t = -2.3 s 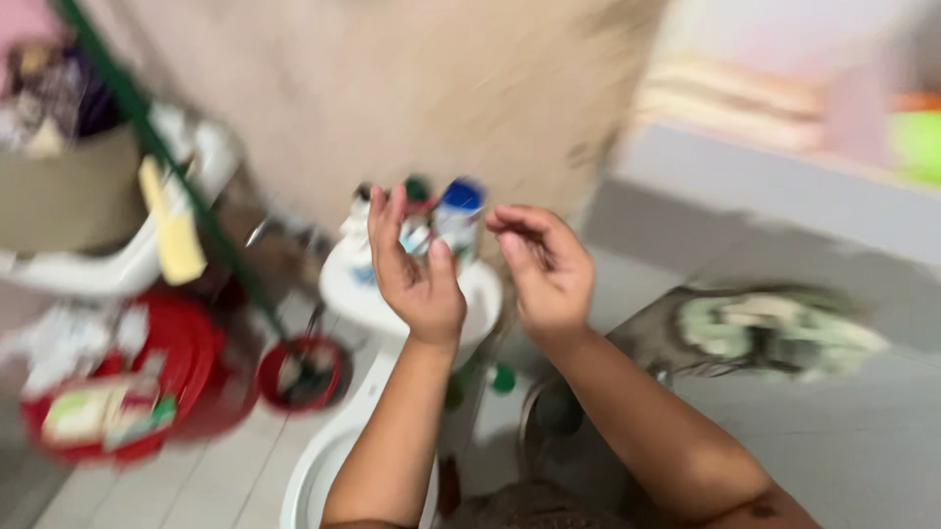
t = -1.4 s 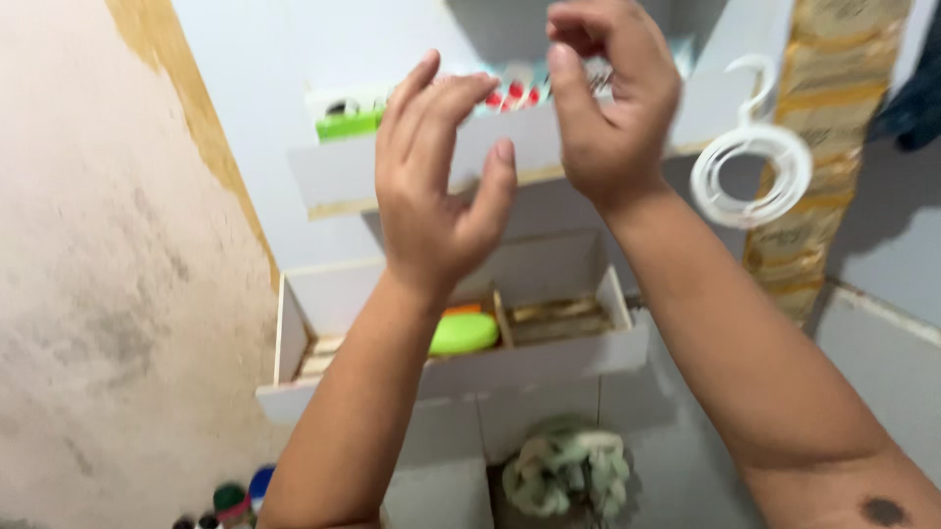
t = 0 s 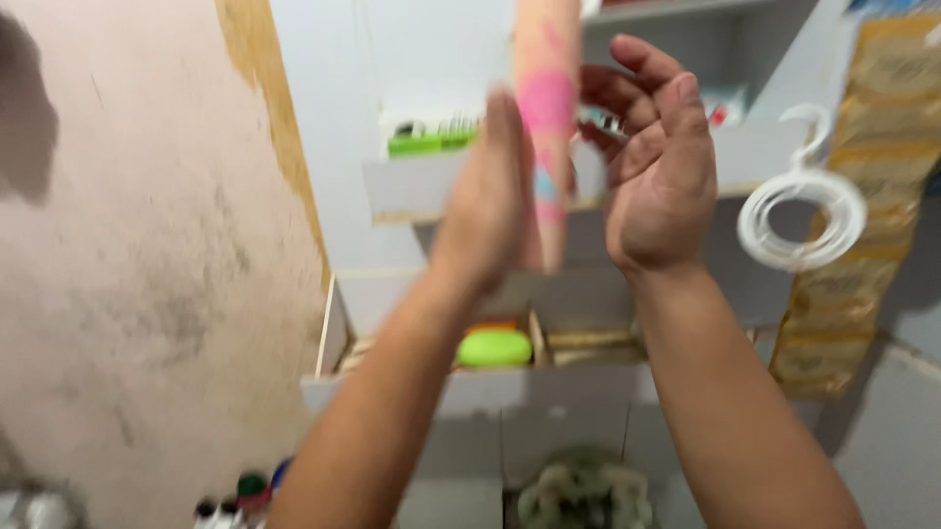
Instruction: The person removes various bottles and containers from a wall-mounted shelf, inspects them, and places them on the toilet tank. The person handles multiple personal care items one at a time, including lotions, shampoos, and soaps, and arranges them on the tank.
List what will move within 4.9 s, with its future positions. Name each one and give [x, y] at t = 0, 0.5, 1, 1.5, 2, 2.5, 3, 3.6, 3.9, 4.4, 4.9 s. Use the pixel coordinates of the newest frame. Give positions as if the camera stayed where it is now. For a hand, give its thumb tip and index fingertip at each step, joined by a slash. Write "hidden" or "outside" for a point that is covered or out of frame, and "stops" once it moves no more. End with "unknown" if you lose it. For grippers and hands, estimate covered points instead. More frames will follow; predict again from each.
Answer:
peach spray bottle with pink label: [547, 118] [551, 417] [496, 438] [469, 505] [444, 456] [443, 463] [420, 508] outside [417, 501] [368, 523] [365, 518]
clear plastic cap: hidden [551, 327] [528, 344] [513, 360] [500, 372] [490, 382] [442, 394] [440, 415] [439, 425] [438, 442] [436, 430]
peach spray nozzle: hidden hidden [516, 353] [494, 391] [454, 383] [464, 390] [424, 414] [413, 420] [395, 390] [415, 405] [411, 437]
left hand: [489, 105]/[558, 124] [576, 489]/[565, 401] [511, 516]/[506, 440] outside [452, 512]/[433, 473] [439, 513]/[421, 484] outside/[438, 528] outside outside/[416, 512] outside/[359, 508] outside/[340, 510]
right hand: [672, 98]/[619, 67] [542, 299]/[541, 308] [568, 325]/[521, 319] [467, 456]/[462, 433] [446, 395]/[453, 387] [452, 403]/[476, 391] [439, 418]/[422, 410] [428, 439]/[402, 429] [406, 405]/[392, 400] [439, 393]/[409, 401] [426, 456]/[410, 424]

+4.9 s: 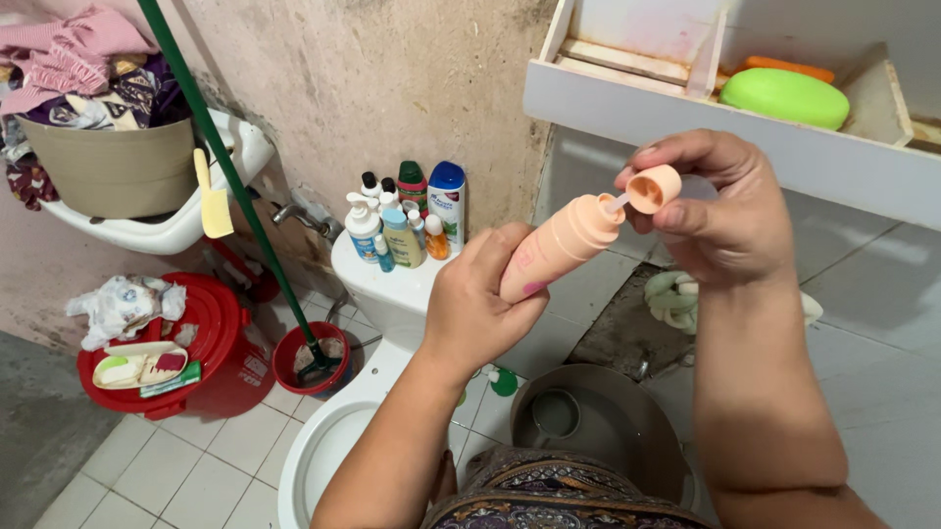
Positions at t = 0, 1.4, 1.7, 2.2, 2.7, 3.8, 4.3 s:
peach spray bottle with pink label: [553, 253] [559, 248] [526, 263] [536, 270] [527, 231] [431, 232] [432, 232]
clear plastic cap: [694, 191] [671, 160] [660, 123] [574, 160] [565, 169] [464, 227] [455, 227]
peach spray nozzle: [653, 188] [615, 178] [560, 162] [577, 156] [565, 167] [465, 226] [455, 226]
left hand: [540, 289]/[531, 236] [550, 297]/[548, 245] [544, 314]/[555, 271] [535, 281]/[569, 277] [550, 292]/[521, 240] [454, 277]/[443, 282] [451, 275]/[452, 281]
right hand: [669, 218]/[655, 173] [622, 195]/[619, 162] [700, 96]/[652, 84] [596, 188]/[587, 134] [530, 240]/[559, 165] [441, 249]/[458, 230] [437, 257]/[458, 230]

